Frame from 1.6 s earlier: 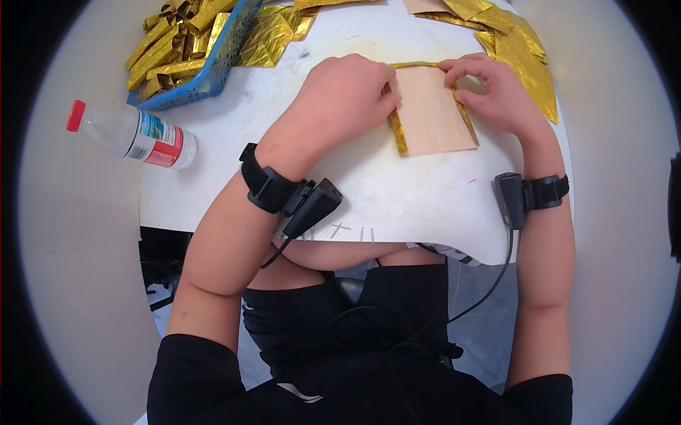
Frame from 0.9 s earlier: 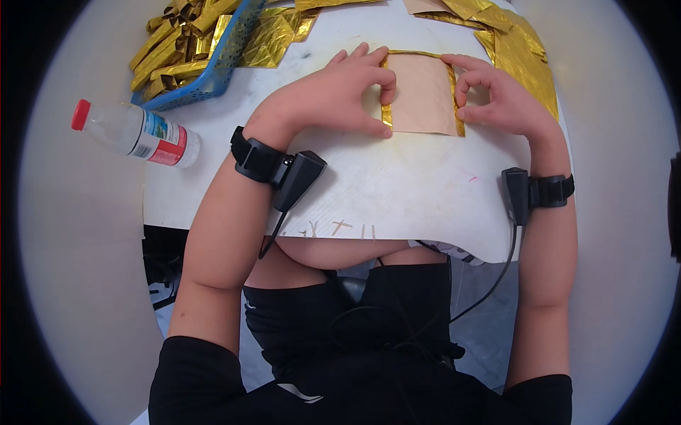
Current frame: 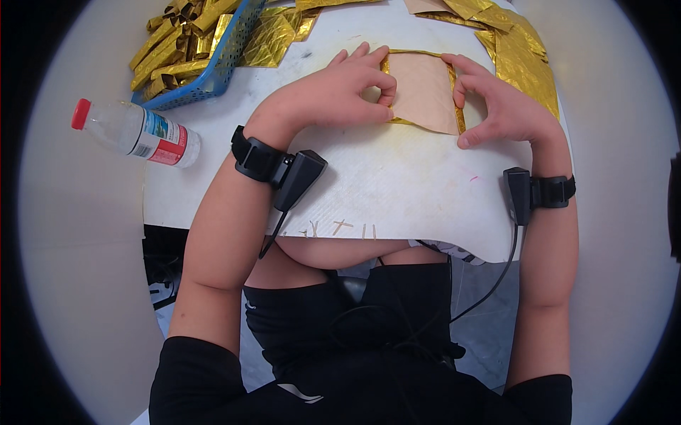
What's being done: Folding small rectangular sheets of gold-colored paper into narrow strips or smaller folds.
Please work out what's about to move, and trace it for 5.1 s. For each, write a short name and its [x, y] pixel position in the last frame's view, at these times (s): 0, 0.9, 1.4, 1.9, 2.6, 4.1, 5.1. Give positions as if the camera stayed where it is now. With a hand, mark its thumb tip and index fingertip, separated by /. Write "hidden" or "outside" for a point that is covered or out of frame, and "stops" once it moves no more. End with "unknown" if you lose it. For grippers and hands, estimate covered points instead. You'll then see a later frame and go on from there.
gold foil paper sheet with tan backing: [422, 91] [422, 90] [422, 90] [414, 62] [413, 57] [417, 56] [424, 52]
left hand: [384, 115]/[371, 105] [384, 121]/[370, 111] [384, 120]/[370, 111] [380, 88]/[374, 78] [376, 83]/[368, 76] [388, 81]/[378, 80] [386, 71]/[382, 65]
right hand: [465, 142]/[471, 108] [466, 139]/[471, 121] [462, 127]/[464, 119] [455, 97]/[460, 93] [451, 90]/[462, 91] [450, 85]/[467, 91] [449, 85]/[463, 84]

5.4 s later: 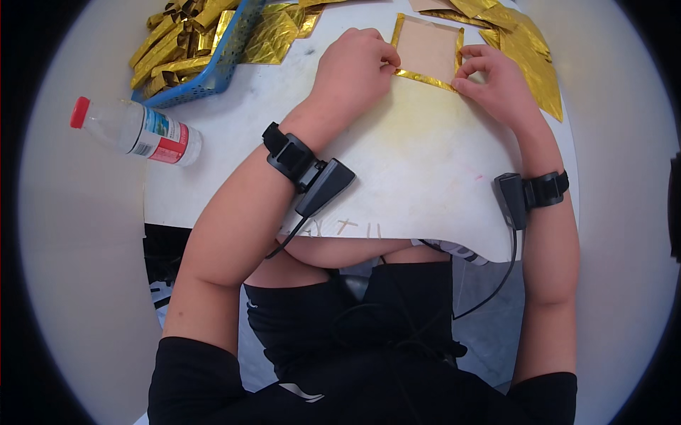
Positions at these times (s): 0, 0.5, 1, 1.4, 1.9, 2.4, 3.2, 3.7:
gold foil paper sheet with tan backing: [428, 51] [429, 50] [427, 50] [420, 50] [417, 60] [417, 65] [422, 62] [427, 53]
left hand: [387, 68]/[390, 65] [408, 95]/[405, 81] [418, 96]/[388, 49] [417, 89]/[377, 43] [412, 94]/[380, 44] [414, 99]/[395, 52] [387, 72]/[392, 41] [401, 82]/[398, 62]
right hand: [457, 82]/[465, 79] [458, 83]/[462, 80] [448, 89]/[455, 84] [439, 93]/[443, 86] [436, 95]/[442, 90] [435, 96]/[439, 88] [453, 90]/[447, 84] [431, 97]/[448, 89]

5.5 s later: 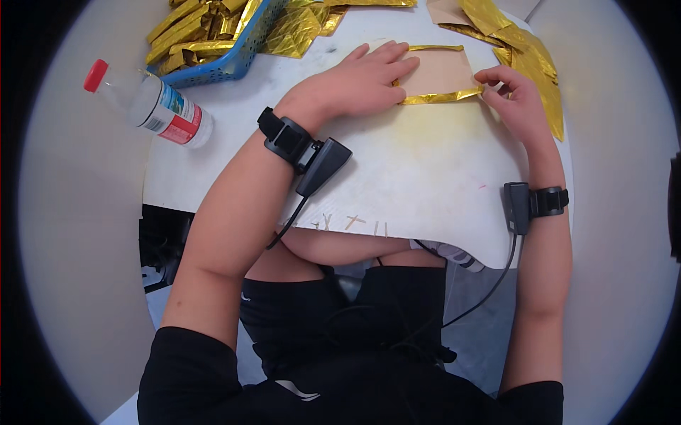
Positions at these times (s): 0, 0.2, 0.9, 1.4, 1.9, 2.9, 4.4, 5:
right hand: [486, 92]/[478, 78] [480, 92]/[473, 80] [480, 96]/[468, 84] [487, 95]/[469, 74] [485, 90]/[471, 66] [477, 92]/[474, 48] [474, 101]/[462, 69] [471, 104]/[461, 75]

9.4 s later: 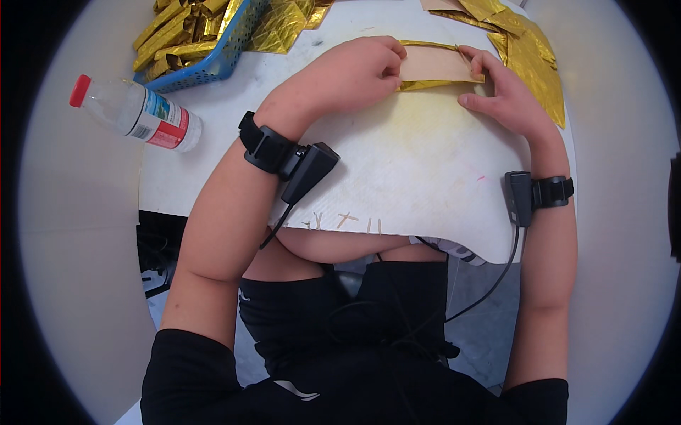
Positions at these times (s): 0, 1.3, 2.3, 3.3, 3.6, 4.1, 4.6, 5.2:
left hand: [397, 81]/[384, 81] [396, 73]/[382, 71] [395, 69]/[381, 70] [396, 68]/[387, 63] [396, 66]/[387, 58] [395, 60]/[391, 53] stops
right hand: [463, 96]/[479, 78] [470, 92]/[472, 89] [469, 83]/[470, 79] [473, 75]/[477, 75] [469, 76]/[472, 73] [470, 71]/[473, 69] [470, 71]/[470, 66] [470, 66]/[471, 63]

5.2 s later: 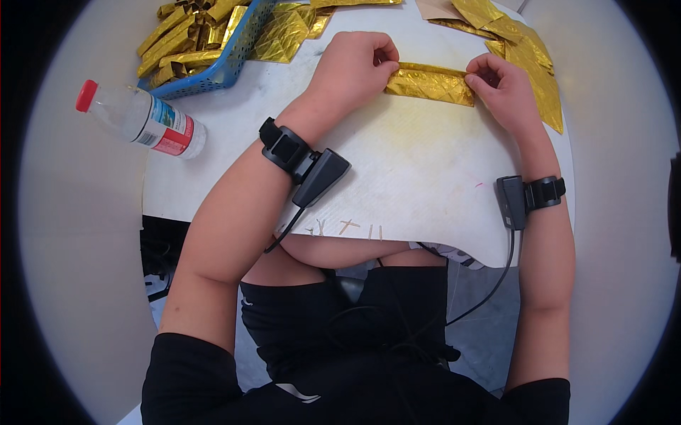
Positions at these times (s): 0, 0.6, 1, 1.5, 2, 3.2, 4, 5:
gold foil paper sheet with tan backing: [431, 83] [433, 82] [436, 43] [431, 61] stops
left hand: [394, 66]/[390, 61] [398, 65]/[396, 58] [398, 50]/[403, 44] [392, 75]/[395, 69] [391, 76]/[391, 70] [393, 74]/[388, 70] [383, 76]/[376, 69] [389, 65]/[387, 60]
right hand: [468, 75]/[469, 72] [471, 74]/[469, 70] [481, 66]/[482, 59] [470, 95]/[467, 90] [464, 91]/[463, 86] [463, 85]/[464, 82] [464, 98]/[467, 92] [468, 99]/[470, 94]

